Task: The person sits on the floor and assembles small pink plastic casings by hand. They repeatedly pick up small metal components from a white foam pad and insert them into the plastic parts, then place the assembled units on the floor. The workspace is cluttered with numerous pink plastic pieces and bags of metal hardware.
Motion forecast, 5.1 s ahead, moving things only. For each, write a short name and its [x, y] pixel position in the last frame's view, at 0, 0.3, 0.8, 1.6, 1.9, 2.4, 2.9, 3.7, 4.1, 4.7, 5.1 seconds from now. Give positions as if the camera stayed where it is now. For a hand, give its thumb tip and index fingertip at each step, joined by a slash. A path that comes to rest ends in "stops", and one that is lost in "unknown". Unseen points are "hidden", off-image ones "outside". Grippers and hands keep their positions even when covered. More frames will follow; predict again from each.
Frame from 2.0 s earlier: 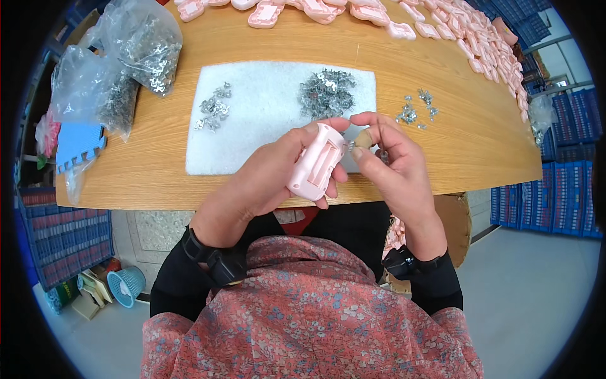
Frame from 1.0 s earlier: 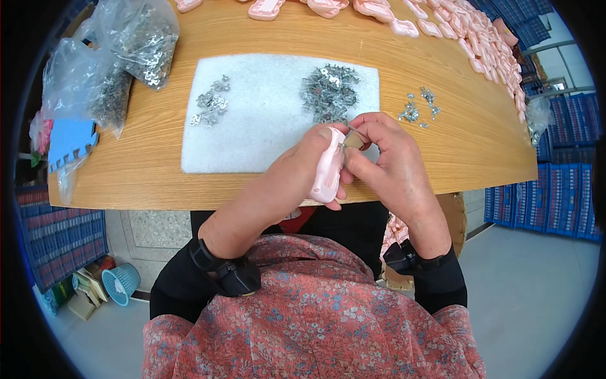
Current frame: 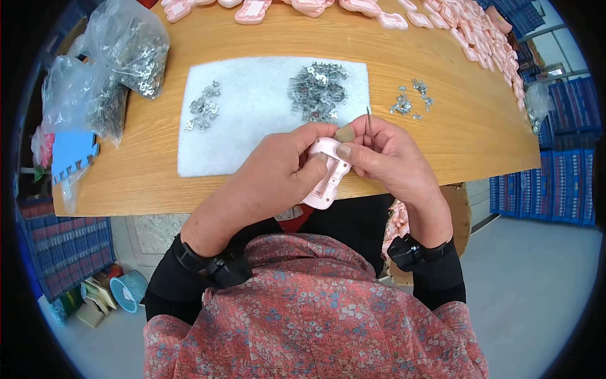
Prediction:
pink plastic casing: [327, 173] [315, 161] [293, 159] [289, 154] [292, 155] [342, 124] [277, 190] [250, 162] [262, 156] [275, 137] [276, 152]
small screwdriver: [369, 129] [383, 127] [361, 131] [364, 148] [363, 170] hidden hidden hidden hidden [335, 128] [341, 132]
small metal battery contact: hidden hidden hidden hidden hidden hidden [329, 141] [330, 131] [320, 136] [302, 142] [302, 129]
left hand: [316, 154]/[332, 138] [306, 138]/[328, 130] [309, 127]/[338, 137] [296, 125]/[323, 131] [306, 131]/[339, 134] [316, 122]/[328, 109] [278, 164]/[309, 159] [257, 149]/[272, 124] [277, 149]/[285, 118] [299, 145]/[297, 105] [254, 111]/[303, 115]
right hand: [341, 147]/[342, 146] [347, 140]/[342, 129] [323, 143]/[323, 135] [332, 149]/[334, 141] [329, 166]/[327, 149] [354, 159]/[364, 136] [345, 149]/[347, 135] [338, 136]/[342, 130] [332, 142]/[334, 134] [311, 144]/[312, 143] [309, 132]/[311, 128]

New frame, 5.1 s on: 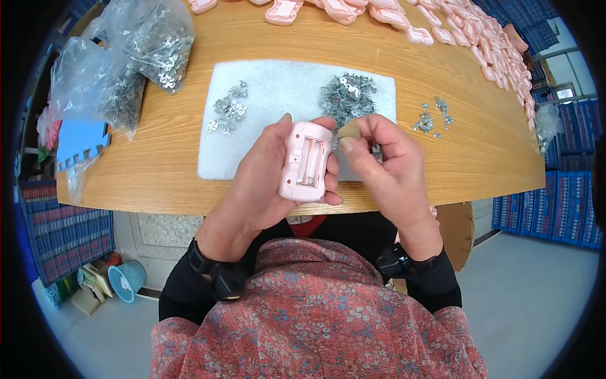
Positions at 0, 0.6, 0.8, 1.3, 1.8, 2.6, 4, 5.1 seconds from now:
pink plastic casing: [306, 162] [315, 171] [317, 176] [325, 182] [308, 174] [300, 182] [199, 176] [269, 162]
small screwdriver: [375, 150] [367, 153] [365, 158] [367, 145] [389, 144] [368, 153] [238, 117] [324, 131]
small metal battery contact: [336, 142] [322, 149] hidden hidden hidden hidden hidden hidden
left hand: [287, 118]/[336, 127] [299, 129]/[339, 145] [305, 131]/[343, 143] [315, 149]/[330, 136] [315, 151]/[337, 147] [308, 149]/[337, 160] [190, 161]/[218, 132] [243, 126]/[288, 122]
right hand: [345, 146]/[345, 142] [333, 149]/[340, 137] [332, 154]/[332, 142] [341, 157]/[336, 151] [359, 155]/[356, 136] [331, 166]/[350, 169] [252, 118]/[248, 109] [290, 137]/[296, 135]

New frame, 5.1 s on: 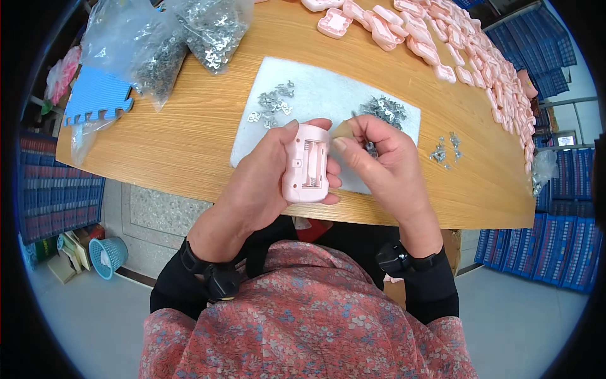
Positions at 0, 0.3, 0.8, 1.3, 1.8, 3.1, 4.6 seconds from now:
pink plastic casing: [307, 164] [312, 170] [322, 175] [331, 183] [315, 184] [365, 209] hidden
small screwdriver: [369, 146] [370, 146] [371, 146] [372, 146] [378, 160] [413, 193] hidden
small metal battery contact: [331, 139] [322, 147] hidden hidden hidden hidden hidden
left hand: [290, 124]/[330, 130] [300, 129]/[335, 136] [310, 139]/[329, 135] [328, 165]/[338, 144] [325, 159]/[346, 171] [369, 190]/[373, 194] [393, 45]/[386, 38]
right hand: [339, 145]/[342, 145] [334, 155]/[337, 144] [346, 147]/[343, 131] [346, 156]/[344, 148] [345, 170]/[350, 166] [388, 207]/[385, 185] [459, 235]/[458, 235]

